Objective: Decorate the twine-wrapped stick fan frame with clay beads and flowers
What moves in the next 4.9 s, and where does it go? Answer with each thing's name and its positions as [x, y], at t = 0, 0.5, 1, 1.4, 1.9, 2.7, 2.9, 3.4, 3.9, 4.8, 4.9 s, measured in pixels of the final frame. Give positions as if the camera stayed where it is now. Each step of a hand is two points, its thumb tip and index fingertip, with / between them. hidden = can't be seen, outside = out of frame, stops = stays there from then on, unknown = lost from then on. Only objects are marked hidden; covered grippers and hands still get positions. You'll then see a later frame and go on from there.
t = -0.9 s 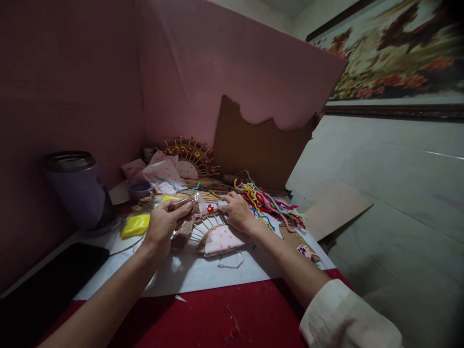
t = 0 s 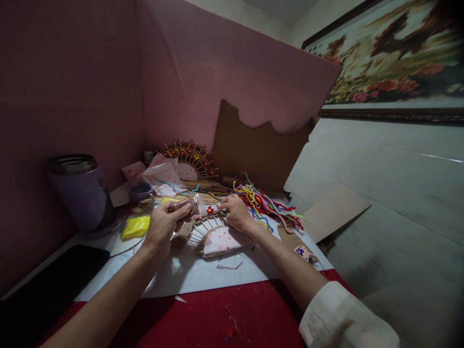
small clear plastic packet of brown clay: [186, 206] [186, 206] [200, 209] [202, 210] [206, 217] [205, 219] [204, 219] [204, 220] [204, 220] [204, 216] [199, 213]
left hand: [195, 206]/[191, 206] [195, 206]/[191, 205] [203, 210]/[201, 207] [204, 213]/[202, 210] [209, 218]/[207, 220] [211, 221]/[208, 216] [210, 219]/[206, 215] [211, 220]/[207, 221] [212, 220]/[207, 218] [207, 214]/[202, 217] [204, 211]/[199, 213]
right hand: [228, 212]/[217, 210] [227, 213]/[218, 213] [219, 201]/[219, 205] [220, 214]/[216, 214] [216, 222]/[213, 216] [213, 223]/[216, 231] [216, 221]/[215, 227] [214, 226]/[212, 227] [210, 228]/[212, 233] [223, 216]/[222, 219] [230, 211]/[227, 215]

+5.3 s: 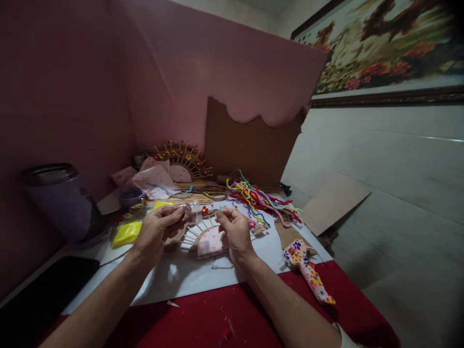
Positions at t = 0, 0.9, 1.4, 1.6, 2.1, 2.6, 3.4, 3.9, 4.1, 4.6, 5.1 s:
small clear plastic packet of brown clay: [183, 214] [180, 207] [177, 203] [175, 204] [177, 204] stops
left hand: [188, 210]/[185, 210] [178, 206]/[179, 204] [172, 204]/[172, 202] [172, 204]/[171, 202] [172, 203]/[172, 202] [172, 203]/[173, 201] stops
right hand: [217, 210]/[220, 214] [217, 210]/[216, 220] [211, 203]/[210, 200] [208, 208]/[206, 207] [201, 212]/[197, 212] [205, 209]/[198, 208] [200, 213]/[194, 212] [203, 216]/[193, 213] [201, 218]/[193, 215] [206, 216]/[193, 209] [199, 196]/[198, 199]

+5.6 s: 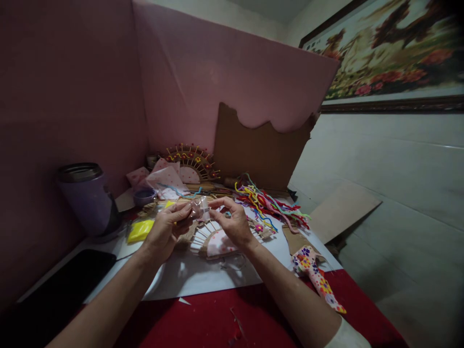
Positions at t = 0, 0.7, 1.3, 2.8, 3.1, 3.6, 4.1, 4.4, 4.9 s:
small clear plastic packet of brown clay: [196, 207] [198, 215] [199, 216] [182, 201] [183, 201] [184, 202] stops
left hand: [195, 207]/[195, 207] [203, 212]/[201, 214] [205, 214]/[199, 217] [178, 202]/[179, 200] [180, 202]/[180, 200] stops
right hand: [211, 211]/[209, 209] [212, 219]/[211, 221] [210, 220]/[212, 226] [235, 203]/[232, 205] [235, 202]/[236, 208] [231, 208]/[229, 206] [205, 215]/[206, 214] [198, 219]/[198, 222] [198, 223]/[195, 225]

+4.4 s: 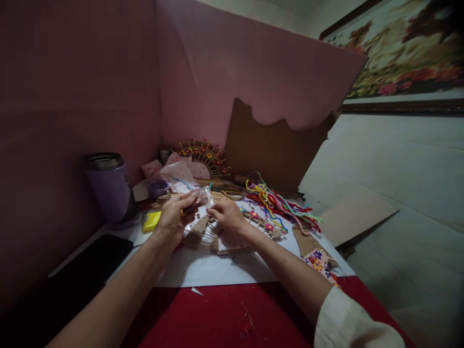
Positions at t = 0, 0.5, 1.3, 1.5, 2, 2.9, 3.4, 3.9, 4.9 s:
small clear plastic packet of brown clay: [201, 197] [200, 198] [202, 199] [201, 198] [202, 198] [202, 199] [202, 198] [205, 199] [216, 211]
left hand: [198, 196]/[197, 196] [198, 196]/[197, 195] [200, 196]/[199, 195] [199, 196]/[199, 196] [199, 196]/[198, 196] [200, 196]/[200, 197] [200, 196]/[199, 195] [204, 197]/[203, 199] [220, 210]/[214, 212]
right hand: [209, 213]/[209, 216] [209, 217]/[206, 218] [212, 222]/[207, 219] [211, 223]/[206, 220] [207, 225]/[205, 224] [215, 221]/[205, 218] [213, 223]/[206, 221] [226, 206]/[222, 205] [222, 219]/[224, 223]

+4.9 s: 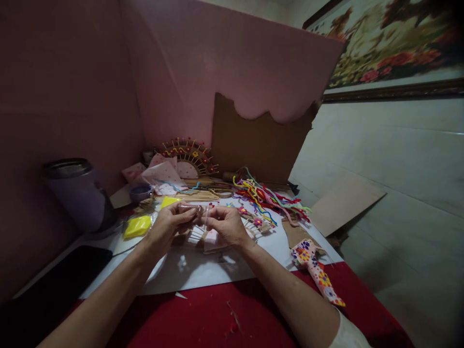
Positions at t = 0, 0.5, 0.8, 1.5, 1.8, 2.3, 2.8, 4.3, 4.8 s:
small clear plastic packet of brown clay: [196, 212] [194, 210] [195, 213] [194, 213] [194, 215] [190, 209] [183, 205] [188, 204] [188, 204]
left hand: [200, 211]/[195, 213] [196, 209]/[193, 211] [197, 211]/[195, 212] [196, 212]/[194, 215] [197, 213]/[194, 219] [188, 206]/[187, 207] [182, 204]/[185, 201] [185, 205]/[187, 202] [186, 207]/[187, 202]
right hand: [202, 220]/[205, 223] [205, 216]/[203, 216] [203, 218]/[201, 218] [205, 219]/[202, 215] [207, 220]/[203, 221] [219, 201]/[218, 202] [215, 205]/[216, 206] [268, 213]/[271, 217] [272, 219]/[267, 221]

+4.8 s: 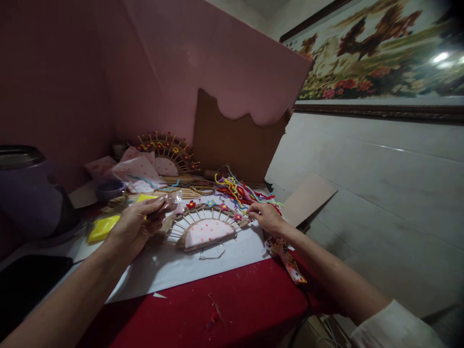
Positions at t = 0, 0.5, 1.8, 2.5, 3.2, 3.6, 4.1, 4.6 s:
small clear plastic packet of brown clay: [169, 202] hidden [183, 207] [187, 216] [187, 218] [189, 218] [188, 219] [184, 211]
right hand: [251, 214]/[246, 216] [248, 219]/[248, 217] [202, 209]/[200, 211] [199, 224]/[198, 225] [198, 230]/[200, 233] [200, 226]/[200, 231] [200, 226]/[201, 231] [218, 207]/[215, 214]

